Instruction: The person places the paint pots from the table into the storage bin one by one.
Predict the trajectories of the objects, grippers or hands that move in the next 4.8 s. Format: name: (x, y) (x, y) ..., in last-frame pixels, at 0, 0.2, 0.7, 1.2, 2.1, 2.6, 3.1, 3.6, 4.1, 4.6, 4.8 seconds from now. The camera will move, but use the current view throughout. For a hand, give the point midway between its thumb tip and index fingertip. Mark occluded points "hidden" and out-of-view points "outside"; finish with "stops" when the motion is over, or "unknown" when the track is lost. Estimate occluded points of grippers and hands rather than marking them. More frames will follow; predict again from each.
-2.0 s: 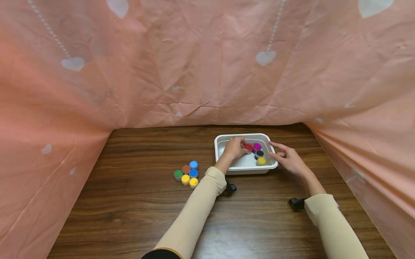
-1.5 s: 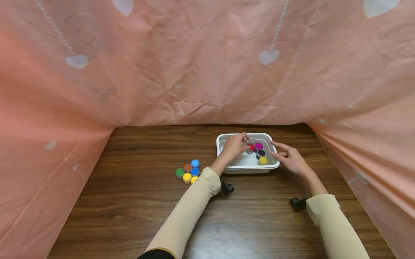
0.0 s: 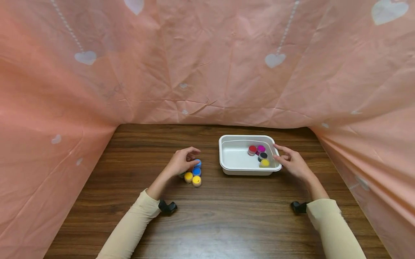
light blue paint pot: (198, 163) (198, 163) (197, 162) (198, 161) (199, 159) (208, 154) (220, 151) (237, 151) (249, 151) (253, 153) (254, 153)
left hand: (204, 157) (203, 158) (204, 160) (205, 160) (206, 156) (214, 151) (227, 150) (244, 149) (257, 149) (260, 151) (261, 152)

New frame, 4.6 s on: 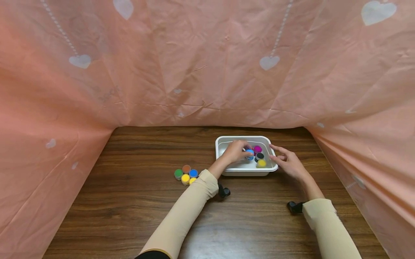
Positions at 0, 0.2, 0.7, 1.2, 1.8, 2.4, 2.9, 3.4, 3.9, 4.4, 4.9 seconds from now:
left hand: (257, 152) (258, 153) (258, 155) (257, 155) (257, 156) (256, 152) (238, 147) (194, 157) (179, 167) (183, 173) (183, 174)

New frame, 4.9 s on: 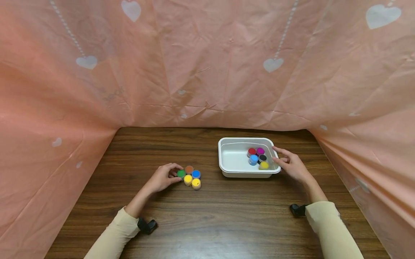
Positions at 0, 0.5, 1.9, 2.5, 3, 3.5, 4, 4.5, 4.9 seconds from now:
green paint pot: (181, 174) (178, 172) (199, 159) (219, 155) (234, 154) (245, 157) (252, 159) (255, 162) (256, 164)
left hand: (186, 175) (184, 173) (205, 159) (225, 155) (240, 156) (252, 158) (257, 160) (261, 164) (261, 165)

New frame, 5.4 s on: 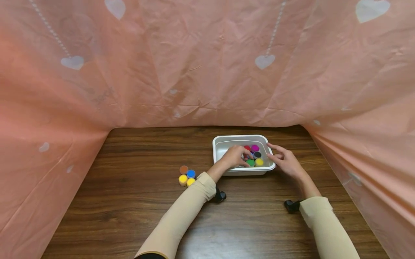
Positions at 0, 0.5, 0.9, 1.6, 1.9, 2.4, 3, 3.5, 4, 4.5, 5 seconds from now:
brown paint pot: (184, 170) (184, 170) (184, 170) (184, 170) (184, 170) (184, 170) (184, 170) (184, 170) (184, 169) (183, 166) (186, 161)
left hand: (255, 164) (256, 163) (255, 163) (254, 158) (242, 156) (202, 157) (185, 166) (188, 168) (190, 169) (189, 166) (192, 160)

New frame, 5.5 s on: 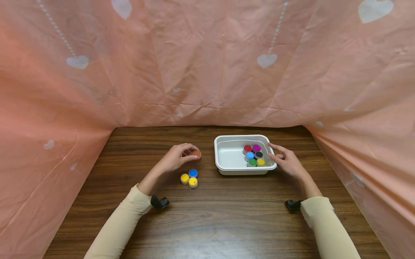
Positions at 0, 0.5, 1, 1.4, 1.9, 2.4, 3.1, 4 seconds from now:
brown paint pot: (196, 155) (208, 151) (221, 145) (233, 145) (240, 145) (241, 145) (240, 147) (239, 149)
left hand: (203, 155) (214, 151) (228, 145) (239, 145) (246, 144) (248, 144) (246, 146) (245, 148)

